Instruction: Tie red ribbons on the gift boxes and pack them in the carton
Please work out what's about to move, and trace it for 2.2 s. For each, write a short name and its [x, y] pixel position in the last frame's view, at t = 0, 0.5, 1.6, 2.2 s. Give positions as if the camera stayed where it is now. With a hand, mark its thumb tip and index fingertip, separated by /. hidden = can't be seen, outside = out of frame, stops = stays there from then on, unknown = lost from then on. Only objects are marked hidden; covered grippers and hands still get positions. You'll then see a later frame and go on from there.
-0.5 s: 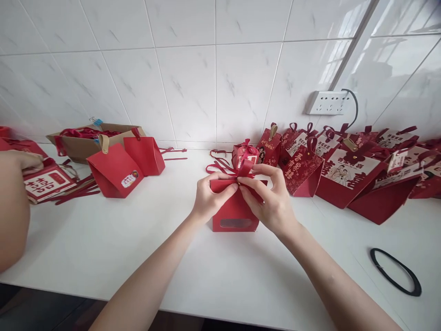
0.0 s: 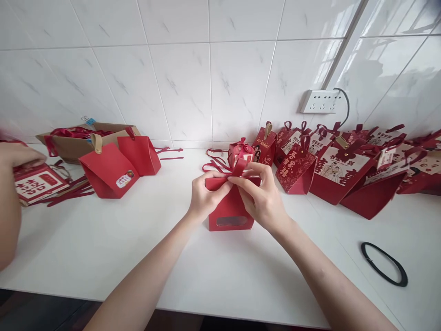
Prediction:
right hand: [242, 183]/[230, 179] [242, 186]/[229, 180] [241, 182]/[253, 166] [241, 185]/[241, 183]

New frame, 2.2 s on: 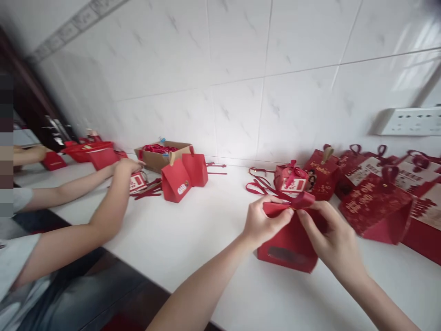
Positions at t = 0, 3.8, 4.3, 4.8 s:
left hand: [294, 211]/[290, 207] [297, 213]/[291, 210] [294, 210]/[289, 209] [295, 211]/[295, 219]
right hand: [304, 213]/[302, 211] [304, 216]/[301, 213] [307, 206]/[304, 203] [300, 196]/[298, 200]

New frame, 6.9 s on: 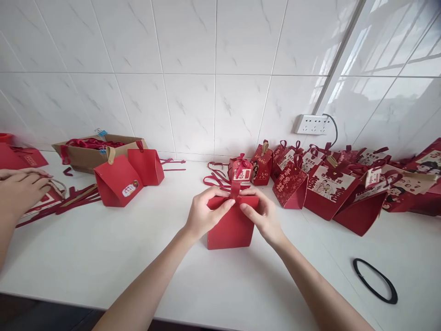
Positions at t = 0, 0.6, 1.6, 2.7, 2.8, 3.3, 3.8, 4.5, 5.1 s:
red gift box with clear window: [231, 222] [229, 225] [256, 264] [243, 218] [242, 220] [241, 222] [240, 224] [247, 216] [243, 206]
left hand: [231, 200]/[230, 200] [237, 194]/[236, 181] [260, 227]/[264, 220] [242, 200]/[238, 187] [240, 198]/[238, 190] [237, 194]/[234, 192] [237, 198]/[234, 195] [231, 197]/[240, 195] [223, 185]/[232, 193]
right hand: [240, 204]/[239, 200] [238, 197]/[237, 198] [269, 197]/[270, 203] [252, 191]/[253, 195] [249, 193]/[251, 196] [248, 196]/[249, 195] [244, 197]/[250, 199] [262, 184]/[265, 185] [255, 186]/[244, 193]

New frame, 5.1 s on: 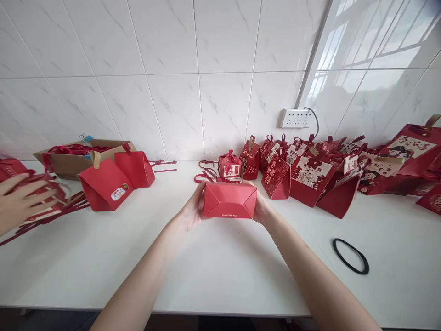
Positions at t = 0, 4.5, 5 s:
small red gift box with ribbon bow: [40, 198] [124, 211] [242, 178]
left hand: [209, 181]/[219, 188] [176, 210]/[143, 183] [221, 196]/[214, 180]
right hand: [240, 179]/[230, 188] [275, 289]/[273, 268] [251, 184]/[246, 179]

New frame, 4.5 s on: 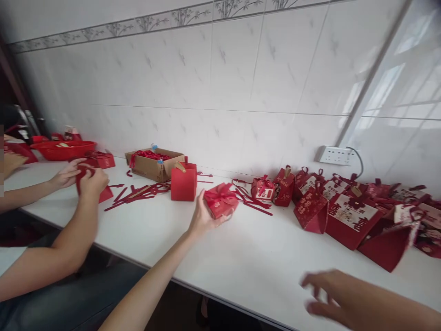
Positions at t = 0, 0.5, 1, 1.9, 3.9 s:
small red gift box with ribbon bow: [220, 201] [278, 203] [272, 217] [271, 218] hidden
left hand: [225, 213]/[204, 187] [261, 211]/[253, 196] [271, 215]/[264, 199] [273, 215]/[262, 200] unknown
right hand: [311, 300]/[308, 286] [289, 206]/[282, 202] [284, 210]/[283, 207] [282, 215]/[278, 205] unknown

